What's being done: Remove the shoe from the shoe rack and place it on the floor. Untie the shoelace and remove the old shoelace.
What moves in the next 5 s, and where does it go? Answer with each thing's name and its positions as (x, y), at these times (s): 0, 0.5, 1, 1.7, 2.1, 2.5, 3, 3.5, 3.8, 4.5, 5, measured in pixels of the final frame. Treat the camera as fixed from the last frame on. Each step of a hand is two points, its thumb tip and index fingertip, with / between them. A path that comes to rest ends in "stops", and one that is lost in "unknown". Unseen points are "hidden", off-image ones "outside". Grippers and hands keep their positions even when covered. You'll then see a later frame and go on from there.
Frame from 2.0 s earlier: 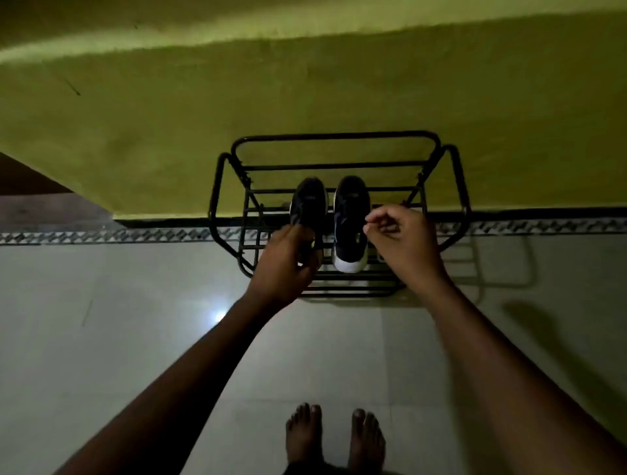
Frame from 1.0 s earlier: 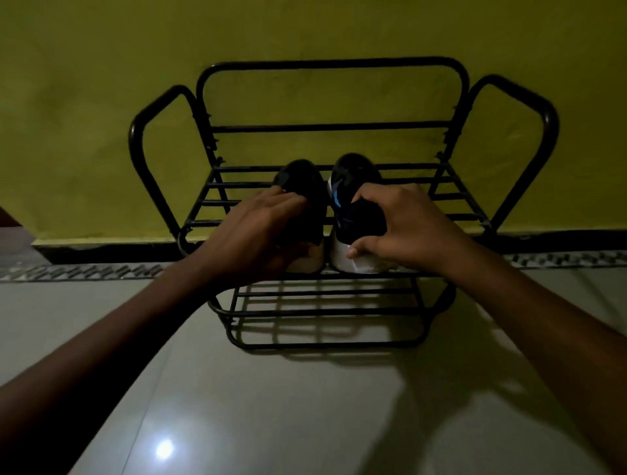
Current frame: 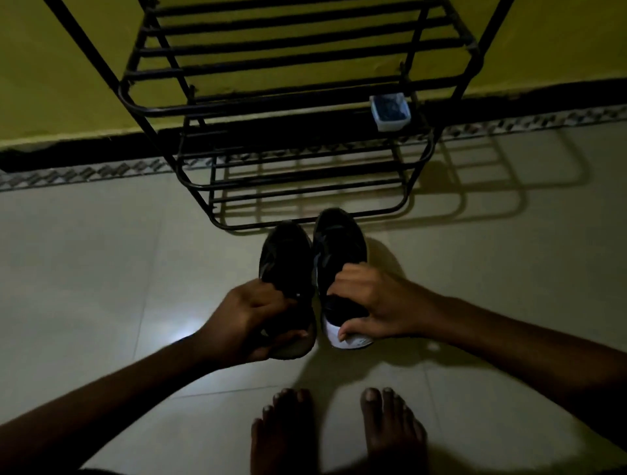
black sneaker with white sole (right foot): (342, 277) (334, 285) (336, 287) (334, 286) (335, 286) (335, 286) (346, 286) (347, 287) (346, 288) (354, 285) (353, 286)
black shoelace: (339, 257) (339, 257) (333, 263) (350, 255) (362, 244) (352, 260) (351, 257) (348, 256) (343, 257) (355, 261) (355, 265)
left hand: (300, 328)/(296, 309) (307, 346)/(298, 335) (331, 299)/(333, 252) (332, 303)/(333, 251) (333, 302)/(333, 254) (331, 284)/(328, 277) (336, 275)/(343, 263) (337, 255)/(332, 252) (330, 274)/(321, 267) (343, 270)/(331, 276) (351, 296)/(348, 253)
right hand: (335, 333)/(335, 299) (331, 339)/(332, 314) (337, 287)/(340, 279) (358, 250)/(356, 254) (385, 265)/(390, 251) (346, 300)/(350, 277) (370, 301)/(366, 277) (371, 300)/(366, 277) (369, 300)/(365, 279) (367, 275)/(367, 270) (361, 265)/(360, 266)

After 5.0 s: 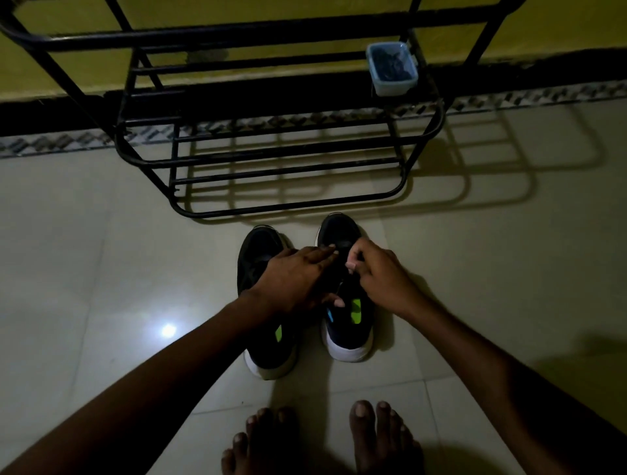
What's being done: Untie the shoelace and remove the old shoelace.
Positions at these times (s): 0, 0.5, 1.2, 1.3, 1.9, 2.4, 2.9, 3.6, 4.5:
black shoelace: (347, 262) (368, 251) (385, 254) (384, 270) (375, 259) (365, 264) (347, 256) (351, 257) (370, 245)
left hand: (342, 300)/(338, 247) (344, 301)/(338, 247) (346, 296)/(341, 246) (344, 278)/(341, 253) (339, 263)/(338, 259) (329, 257)/(330, 232) (308, 238)/(302, 232) (331, 283)/(332, 236) (353, 303)/(343, 244)
right hand: (354, 262)/(352, 263) (366, 239)/(370, 254) (411, 282)/(422, 273) (406, 279)/(408, 273) (370, 299)/(365, 266) (366, 305)/(362, 270) (371, 306)/(371, 271) (365, 271)/(371, 262) (382, 243)/(376, 237)

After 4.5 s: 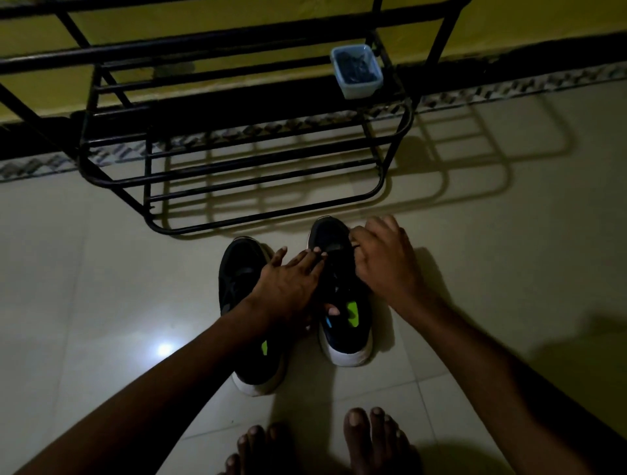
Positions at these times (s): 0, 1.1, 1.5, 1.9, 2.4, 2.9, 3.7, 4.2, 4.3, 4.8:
black shoelace: (350, 249) (385, 244) (378, 248) (376, 248) (362, 261) (340, 261) (338, 252) (339, 253) (339, 251) (364, 241)
left hand: (338, 309)/(325, 249) (337, 308)/(327, 249) (330, 272)/(322, 268) (331, 248)/(329, 244) (291, 230)/(294, 237) (265, 261)/(259, 245) (341, 303)/(327, 251) (339, 306)/(324, 258) stops
right hand: (362, 246)/(356, 240) (398, 248)/(406, 248) (346, 297)/(347, 271) (357, 299)/(350, 267) (360, 297)/(353, 265) (362, 298)/(353, 267) (353, 267)/(340, 262) (346, 250)/(347, 245) (339, 246)/(344, 254) (363, 226)/(358, 237)

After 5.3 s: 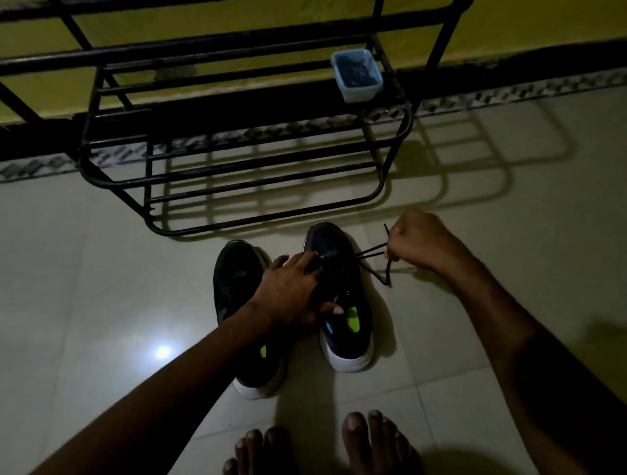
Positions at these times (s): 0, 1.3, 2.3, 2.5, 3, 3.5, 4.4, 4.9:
black shoelace: (376, 255) (384, 254) (363, 260) (363, 259) (370, 253) (346, 250) (373, 246) (380, 232)
left hand: (341, 308)/(328, 258) (321, 254)/(316, 240) (290, 234)/(303, 248) (303, 232)/(300, 252) (331, 288)/(332, 250) (341, 300)/(334, 247) (340, 302)/(329, 247) (339, 304)/(327, 251)
right hand: (393, 251)/(401, 255) (356, 293)/(350, 260) (355, 297)/(348, 263) (354, 295)/(350, 261) (355, 271)/(351, 255) (343, 260)/(337, 255) (367, 250)/(372, 247) (410, 212)/(412, 208)

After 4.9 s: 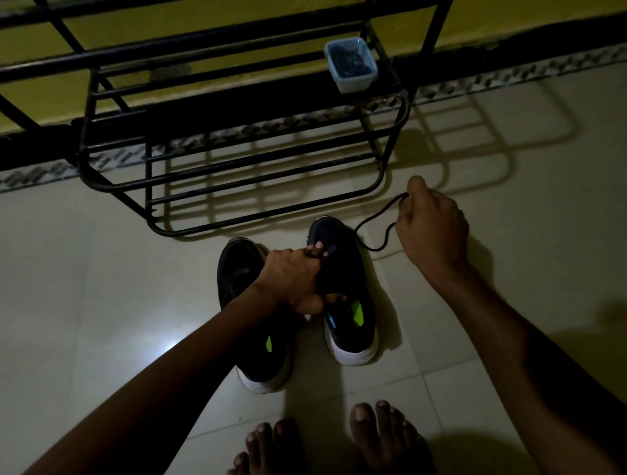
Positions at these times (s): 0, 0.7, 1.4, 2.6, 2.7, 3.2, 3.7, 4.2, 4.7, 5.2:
black shoelace: (380, 223) (388, 243) (359, 252) (322, 247) (322, 243) (321, 224) (361, 232) (424, 252) (432, 257) (437, 260)
left hand: (342, 297)/(328, 245) (322, 241)/(320, 228) (299, 252)/(304, 240) (325, 237)/(311, 248) (326, 238)/(313, 255) (324, 199)/(322, 211) (340, 189)/(353, 200) (421, 235)/(432, 234) (416, 256)/(410, 252) (372, 240)/(377, 228)
right hand: (409, 202)/(411, 198) (352, 279)/(353, 263) (353, 279)/(352, 264) (356, 279)/(352, 263) (355, 280)/(353, 264) (354, 280)/(351, 264) (383, 260)/(380, 268) (448, 282)/(442, 270) (454, 271)/(452, 261) (415, 256)/(414, 247)

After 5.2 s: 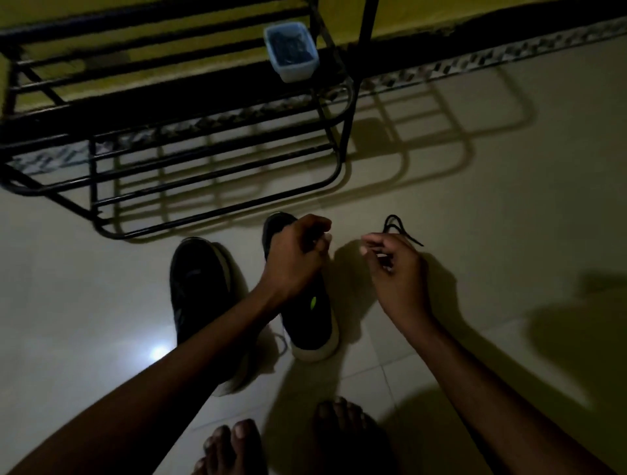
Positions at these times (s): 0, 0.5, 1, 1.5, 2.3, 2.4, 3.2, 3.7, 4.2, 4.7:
black sneaker with white sole (left foot): (209, 312) (209, 312) (205, 313) (208, 310) (210, 309) (209, 309) (212, 307) (216, 304) stops
black shoelace: (201, 287) (201, 287) (203, 295) (198, 291) (235, 278) (230, 258) (211, 277) (186, 280) (182, 291) (214, 283)
left hand: (322, 234)/(328, 222) (191, 318)/(182, 275) (185, 315)/(183, 279) (191, 312)/(189, 277) (194, 312)/(187, 275) (194, 314)/(186, 275) (185, 290)/(183, 291) (166, 285)/(163, 276) (145, 328)/(141, 305) (204, 318)/(194, 269)
right hand: (367, 248)/(365, 240) (223, 307)/(221, 289) (202, 317)/(205, 299) (196, 296)/(200, 301) (254, 255)/(241, 249) (243, 233)/(239, 238) (231, 322)/(221, 284) (233, 326)/(228, 281) (228, 320)/(228, 280) (219, 289)/(214, 287)

